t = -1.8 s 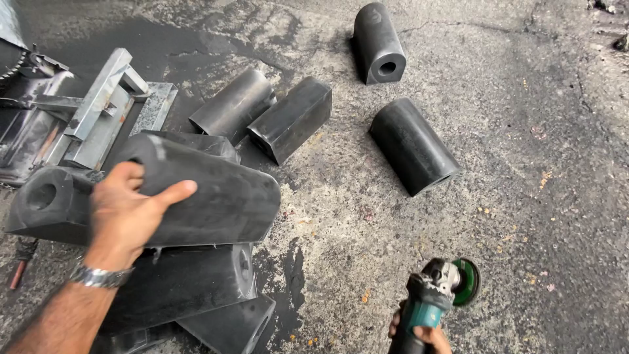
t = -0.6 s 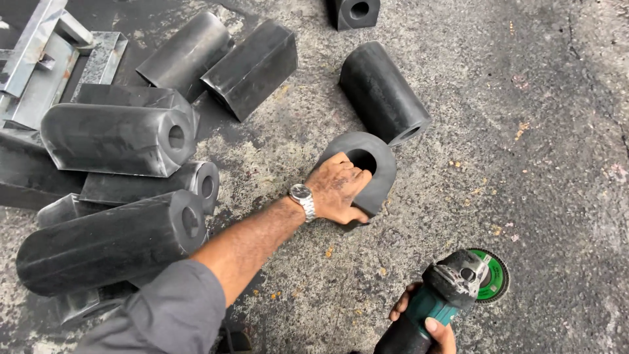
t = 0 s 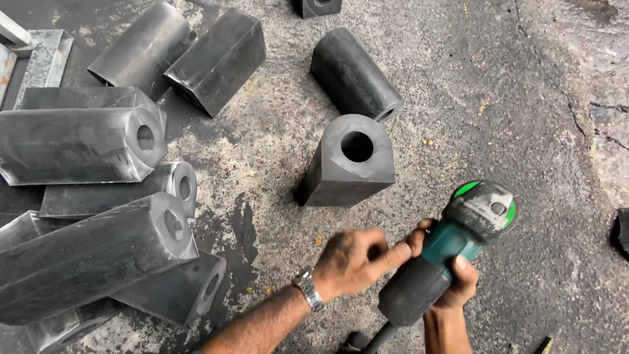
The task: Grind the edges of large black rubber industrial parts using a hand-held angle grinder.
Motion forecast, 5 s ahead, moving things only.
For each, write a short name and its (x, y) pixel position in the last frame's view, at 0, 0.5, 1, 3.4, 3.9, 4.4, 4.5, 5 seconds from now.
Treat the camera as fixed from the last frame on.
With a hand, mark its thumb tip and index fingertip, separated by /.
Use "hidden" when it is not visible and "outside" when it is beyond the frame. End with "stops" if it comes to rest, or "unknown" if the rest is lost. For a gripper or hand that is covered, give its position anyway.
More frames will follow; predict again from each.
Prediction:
teal angle grinder with green disc: (450, 248) (449, 221) (481, 232) (402, 215) (433, 225) (460, 246) (459, 249) (431, 239)
left hand: (397, 247)/(375, 245) (433, 291)/(402, 246) (433, 318)/(439, 277) unknown
right hand: (460, 259)/(421, 225) (440, 227)/(443, 222) (481, 243)/(477, 237) (394, 231)/(422, 213) (416, 240)/(443, 224) (451, 269)/(459, 250) (448, 271)/(459, 249) (421, 250)/(464, 236)

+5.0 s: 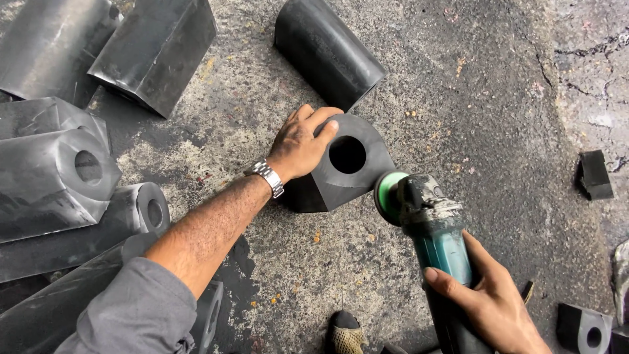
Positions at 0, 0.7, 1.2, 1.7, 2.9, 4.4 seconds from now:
teal angle grinder with green disc: (438, 251) (422, 251) (413, 246) (404, 242) (406, 237) (411, 241)
right hand: (434, 271)/(468, 241) (408, 278)/(440, 234) (397, 267)/(437, 226) (390, 268)/(430, 221) (383, 258)/(428, 214) (396, 269)/(433, 226)

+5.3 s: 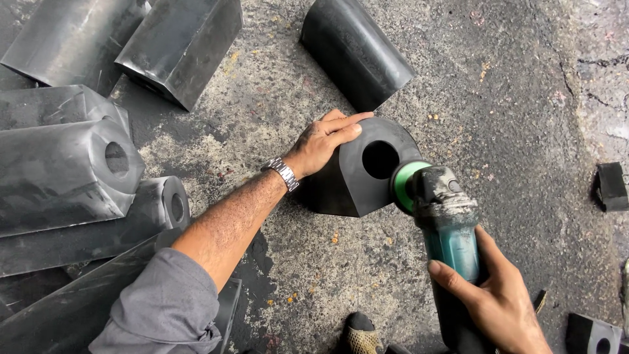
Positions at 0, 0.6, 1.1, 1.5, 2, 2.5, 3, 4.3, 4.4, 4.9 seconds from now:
black D-shaped rubber block with a hole: (362, 169) (367, 168) (364, 168) (366, 170) (368, 169) (370, 172) (362, 172) (365, 191) stops
teal angle grinder with green disc: (451, 246) (429, 261) (418, 268) (436, 271) (441, 270) (509, 262) (494, 282) (464, 273) (443, 292) (447, 277)
left hand: (357, 128)/(369, 119) (358, 128)/(369, 117) (354, 128)/(366, 118) (356, 129)/(368, 118) (355, 132)/(365, 121) (359, 138)/(367, 125) (356, 153)/(355, 114) (390, 155)/(396, 146) (390, 150)/(394, 147) (389, 145)/(388, 143)
right hand: (429, 262)/(470, 228) (425, 283)/(464, 242) (416, 297)/(451, 249) (433, 293)/(472, 255) (439, 294)/(476, 254) (492, 278)/(510, 249) (472, 300)/(493, 273) (455, 303)/(468, 272) (447, 318)/(452, 277) (436, 310)/(446, 267)

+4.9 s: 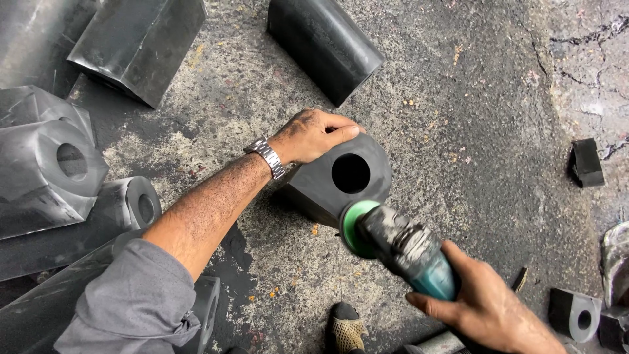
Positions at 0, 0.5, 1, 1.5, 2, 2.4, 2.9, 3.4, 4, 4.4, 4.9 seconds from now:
teal angle grinder with green disc: (421, 264) (438, 234) (433, 252) (445, 243) (454, 244) (451, 257) (438, 269) (427, 289) (426, 257) (414, 256) (435, 248)
right hand: (410, 298)/(421, 253) (416, 273)/(433, 241) (417, 291)/(432, 258) (422, 272)/(448, 243) (430, 276)/(451, 251) (429, 295)/(448, 257) (431, 302)/(447, 263) (432, 323)/(438, 275) (413, 305)/(421, 259) (405, 295)/(420, 248) (413, 282)/(435, 256)

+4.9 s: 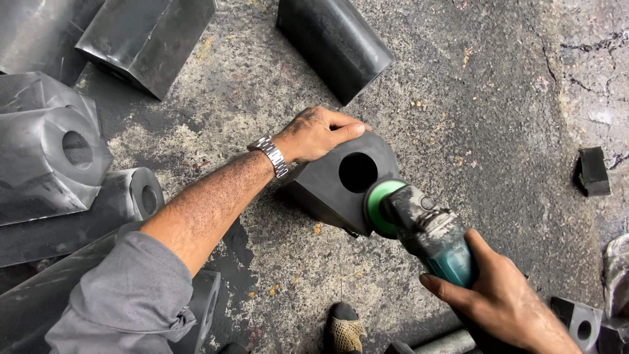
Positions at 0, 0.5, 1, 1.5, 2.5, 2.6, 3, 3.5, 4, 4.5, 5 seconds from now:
black D-shaped rubber block with a hole: (344, 182) (348, 180) (354, 180) (339, 186) stops
teal angle grinder with green disc: (444, 252) (462, 228) (474, 218) (446, 289) (449, 261) (451, 259) (447, 263) (424, 278) (438, 271) (451, 244) (433, 262)
left hand: (362, 130)/(365, 129) (363, 131)/(363, 129) (351, 153)/(343, 131) (350, 174)/(363, 138) (344, 183)/(362, 149) stops
right hand: (421, 285)/(445, 260) (440, 261)/(461, 235) (454, 246)/(474, 226) (431, 311)/(441, 267) (424, 301)/(435, 263) (428, 292)/(445, 258) (428, 294)/(440, 255) (420, 302)/(433, 271) (425, 306)/(437, 266) (435, 284)/(451, 255) (430, 285)/(442, 254)

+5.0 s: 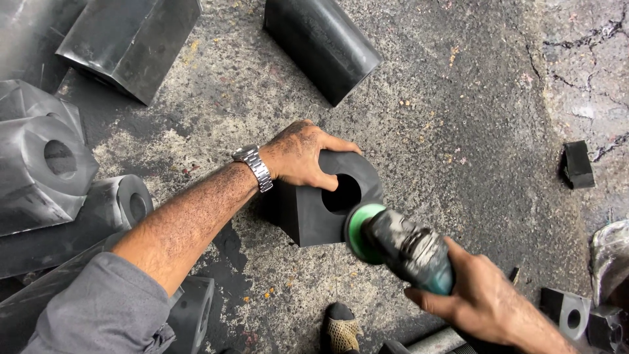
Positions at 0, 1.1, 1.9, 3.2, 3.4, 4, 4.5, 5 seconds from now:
black D-shaped rubber block with a hole: (327, 196) (320, 201) (320, 203) (314, 204) (300, 208) stops
teal angle grinder with green disc: (425, 265) (425, 270) (423, 279) (430, 298) (406, 305) (409, 284) (409, 284) (392, 302)
left hand: (334, 188)/(355, 154) (328, 194)/(352, 168) (330, 194)/(356, 167) (313, 201)/(295, 145) (299, 208)/(303, 149) (300, 208)/(310, 150) stops
right hand: (422, 289)/(433, 256) (411, 302)/(428, 269) (413, 310)/(432, 266) (419, 329)/(428, 277) (404, 339)/(416, 287) (396, 329)/(417, 278) (405, 319)/(420, 277) (399, 332)/(406, 268)

